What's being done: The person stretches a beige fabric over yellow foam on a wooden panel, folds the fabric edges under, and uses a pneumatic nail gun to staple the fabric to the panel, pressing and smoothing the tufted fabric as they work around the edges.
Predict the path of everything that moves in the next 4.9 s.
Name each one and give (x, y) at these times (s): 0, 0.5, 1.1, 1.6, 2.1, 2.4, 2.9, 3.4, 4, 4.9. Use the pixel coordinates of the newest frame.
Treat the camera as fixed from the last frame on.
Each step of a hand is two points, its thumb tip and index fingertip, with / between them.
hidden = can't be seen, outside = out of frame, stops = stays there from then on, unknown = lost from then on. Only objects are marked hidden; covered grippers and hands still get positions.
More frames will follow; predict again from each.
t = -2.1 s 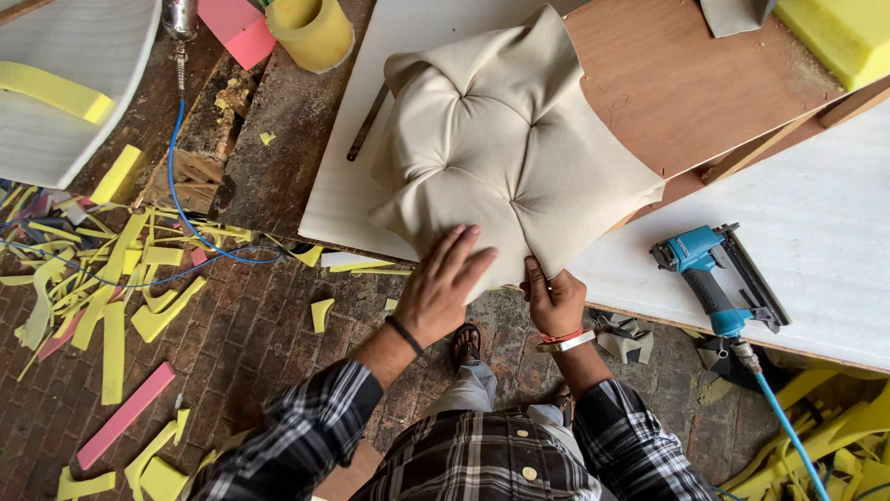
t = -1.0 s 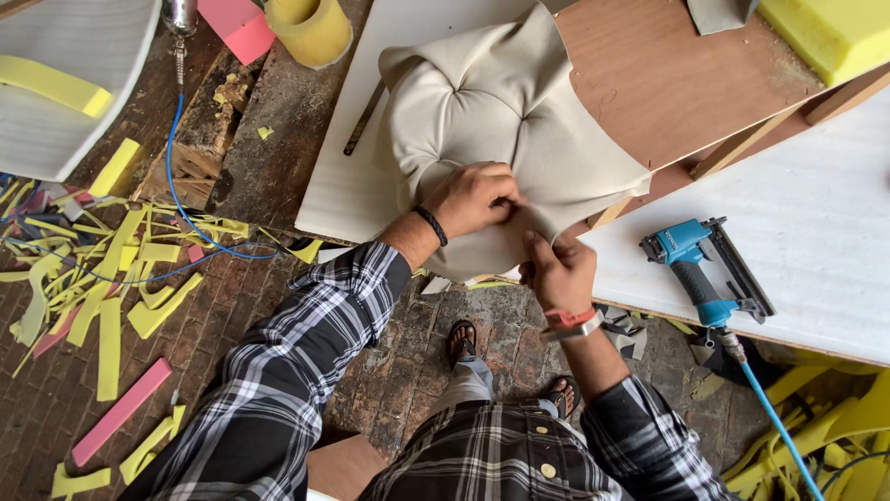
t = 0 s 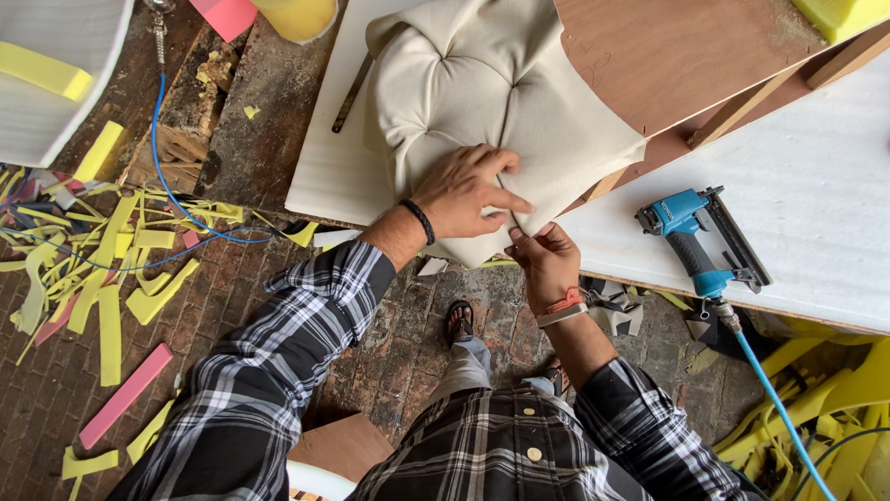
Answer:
blue pneumatic staple gun: (699, 239) (699, 239) (699, 239) (695, 234) (578, 280) (551, 281) (568, 275) (627, 240) (598, 248) (560, 262)
left hand: (503, 217)/(523, 211) (503, 210)/(510, 208) (512, 214)/(540, 137) (506, 212)/(535, 136) (500, 212)/(529, 138) (499, 211)/(529, 139) (498, 211)/(527, 138) (558, 155)/(573, 101) (542, 184)/(581, 125) (546, 170)/(581, 127)
right hand: (519, 229)/(524, 223) (520, 217)/(537, 211) (507, 216)/(530, 204) (635, 256)/(686, 225) (556, 287)/(548, 272) (526, 281)/(512, 263) (541, 273)/(536, 272) (607, 266)/(632, 235) (601, 243)/(578, 236) (562, 253)/(566, 269)

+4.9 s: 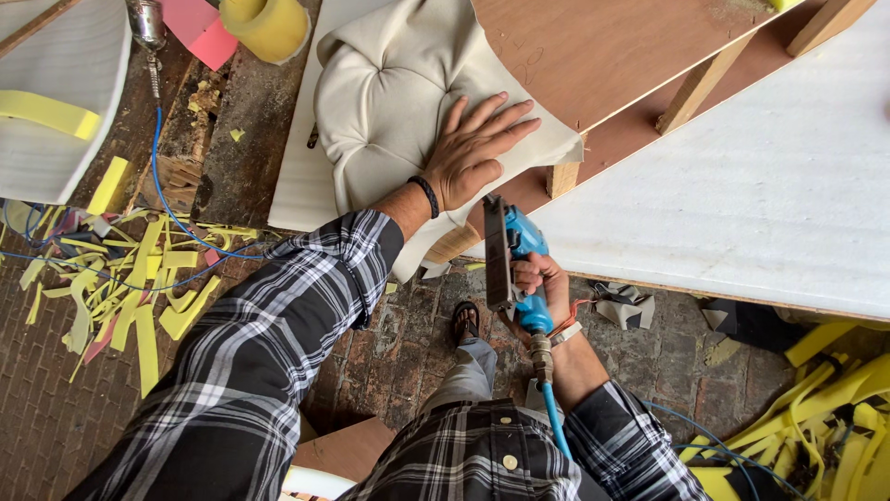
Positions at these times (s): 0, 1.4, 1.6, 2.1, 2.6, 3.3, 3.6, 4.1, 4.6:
blue pneumatic staple gun: (515, 262) (519, 247) (527, 249) (642, 147) outside outside outside outside outside
beige tufted fabric cover: (424, 118) (423, 114) (424, 111) (428, 104) (425, 109) (412, 94) (419, 92) (434, 119) (449, 125)
left hand: (500, 166)/(534, 119) (498, 160)/(535, 115) (496, 159)/(534, 114) (528, 142)/(547, 120) (503, 153)/(493, 97) (484, 163)/(451, 108) (407, 158)/(372, 116) (420, 167)/(396, 114) (481, 86)/(480, 71)
right hand: (534, 250)/(538, 267) (519, 247)/(502, 248) (526, 247)/(508, 247) (643, 198)/(658, 140) (642, 12)/outside (604, 15)/outside (612, 10)/outside (493, 157)/(529, 97) (539, 70)/(539, 23)

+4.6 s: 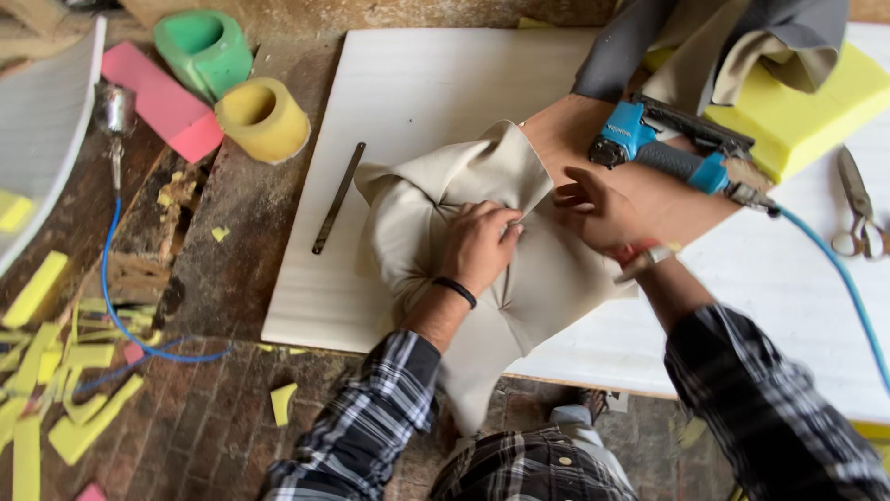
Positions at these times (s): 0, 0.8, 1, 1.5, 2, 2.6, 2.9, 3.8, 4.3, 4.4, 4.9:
blue pneumatic staple gun: (667, 145) (667, 145) (667, 145) (667, 145) (647, 141) (566, 171) (557, 172) (629, 138) (612, 142) (612, 142) (598, 126)
beige tufted fabric cover: (487, 257) (456, 249) (459, 247) (458, 250) (462, 248) (464, 246) (462, 245) (450, 241) (439, 244) (439, 239) (448, 241)
left hand: (518, 227)/(518, 214) (528, 243)/(515, 208) (532, 243)/(519, 212) (535, 253)/(524, 216) (535, 246)/(526, 218) (539, 241)/(525, 210) (542, 240)/(527, 210) (514, 232)/(478, 203) (513, 234)/(481, 201) (515, 235)/(486, 199) (531, 234)/(502, 197)
right hand: (563, 213)/(560, 174) (528, 207)/(522, 199) (537, 214)/(533, 209) (533, 216)/(548, 184) (618, 187)/(645, 123) (567, 193)/(597, 182) (563, 187)/(599, 179) (573, 182)/(577, 169) (519, 217)/(529, 231) (523, 221)/(535, 236) (602, 162)/(609, 123)

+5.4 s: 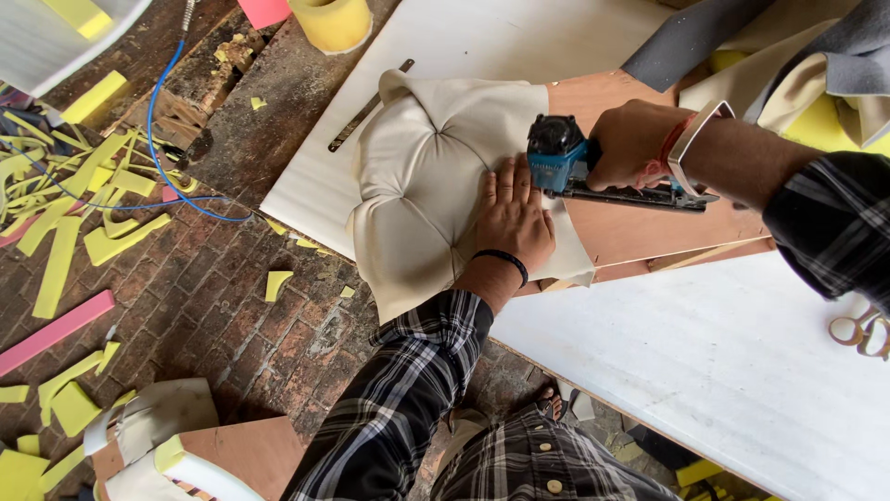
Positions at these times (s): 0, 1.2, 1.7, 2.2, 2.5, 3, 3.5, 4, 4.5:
blue pneumatic staple gun: (591, 164) (679, 261) (661, 285) (658, 285) (671, 298) (760, 369) (772, 383) stops
beige tufted fabric cover: (459, 192) (457, 196) (454, 189) (448, 190) (444, 193) (442, 197) (437, 191) (441, 187) (462, 186)
grey and beige fabric scraps: (779, 58) (779, 58) (779, 58) (779, 58) (779, 58) (779, 58) (779, 58) (767, 26) outside
left hand: (546, 211)/(528, 165) (545, 212)/(534, 167) (535, 208)/(533, 179) (524, 207)/(525, 187) (517, 206)/(518, 189) (510, 209)/(515, 195) (509, 205)/(512, 190) (518, 206)/(520, 187) (474, 176)/(454, 110)
right hand: (599, 183)/(631, 184) (653, 277)/(679, 269) (639, 291)/(656, 287) (632, 291)/(645, 280) (641, 309)/(653, 307) (712, 375)/(737, 340) (673, 336)/(684, 319) (701, 96)/outside outside

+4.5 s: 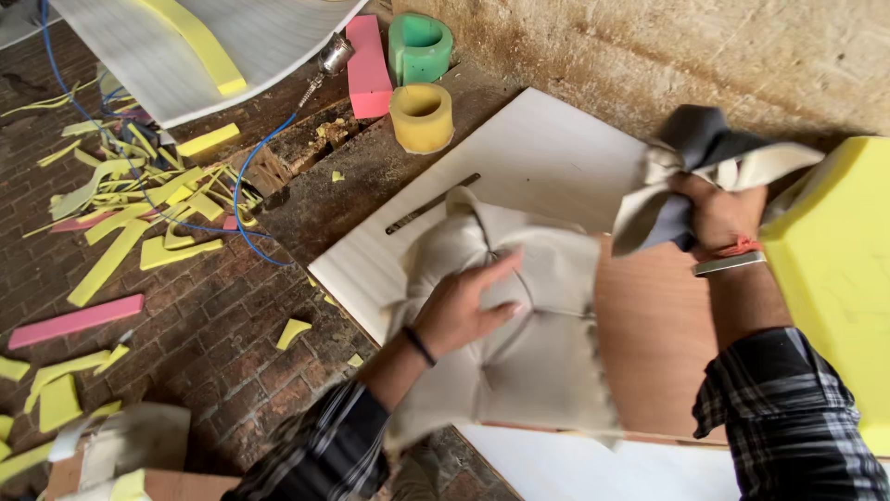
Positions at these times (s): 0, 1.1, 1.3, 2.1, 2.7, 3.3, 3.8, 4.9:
wooden panel frame with yellow foam: (661, 334) (699, 388) (706, 393) (705, 376) stops
beige tufted fabric cover: (508, 320) (487, 354) (493, 371) (505, 356) (506, 347) (505, 343) (497, 355) (514, 353)
grey and beige fabric scraps: (702, 174) (364, 190) stops
left hand: (521, 314)/(516, 250) (484, 268)/(499, 247) (510, 310)/(536, 271) (580, 439)/(595, 387) (586, 440)/(605, 368) (558, 427)/(603, 370) (573, 437)/(602, 375) (551, 273)/(545, 219)
right hand: (675, 185)/(692, 162) (533, 401)/(566, 377) (555, 491)/(592, 473) outside outside outside/(609, 478) outside (498, 418)/(537, 377)

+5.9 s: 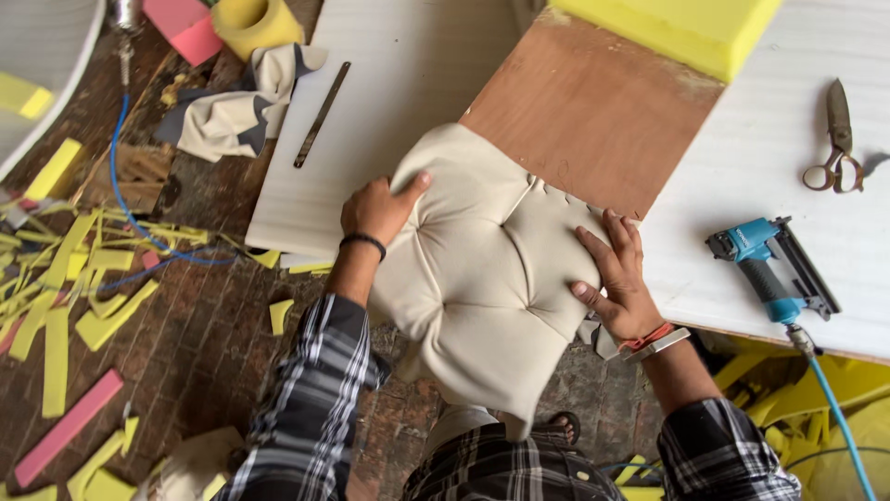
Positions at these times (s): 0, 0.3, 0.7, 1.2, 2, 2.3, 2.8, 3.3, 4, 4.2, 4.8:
wooden panel frame with yellow foam: (598, 111) (549, 124) (574, 134) (569, 89) (560, 92) (564, 94) (560, 93) (550, 99) (522, 119) (532, 127) (488, 142)
beige tufted fabric cover: (487, 264) (590, 320) (647, 316) (707, 221) (708, 219) (704, 215) (708, 209) (716, 189) (763, 139) (753, 135) (621, 219)
left hand: (429, 179)/(393, 196) (479, 308)/(438, 301) (539, 353)/(537, 312) (720, 327)/(709, 281) (455, 98)/(439, 105) (444, 83)/(407, 94) (441, 129)/(423, 86) (425, 147)/(428, 123) (453, 253)/(423, 225) (480, 287)/(471, 267) (286, 328)/(300, 323)
right hand: (575, 283)/(582, 232) (669, 209)/(659, 178) (677, 370)/(693, 320) (831, 219)/(829, 182) (588, 272)/(641, 208) (588, 263)/(636, 201) (594, 263)/(634, 201) (601, 256)/(618, 202) (663, 229)/(675, 179) (666, 221)/(675, 181) (441, 281)/(436, 266)

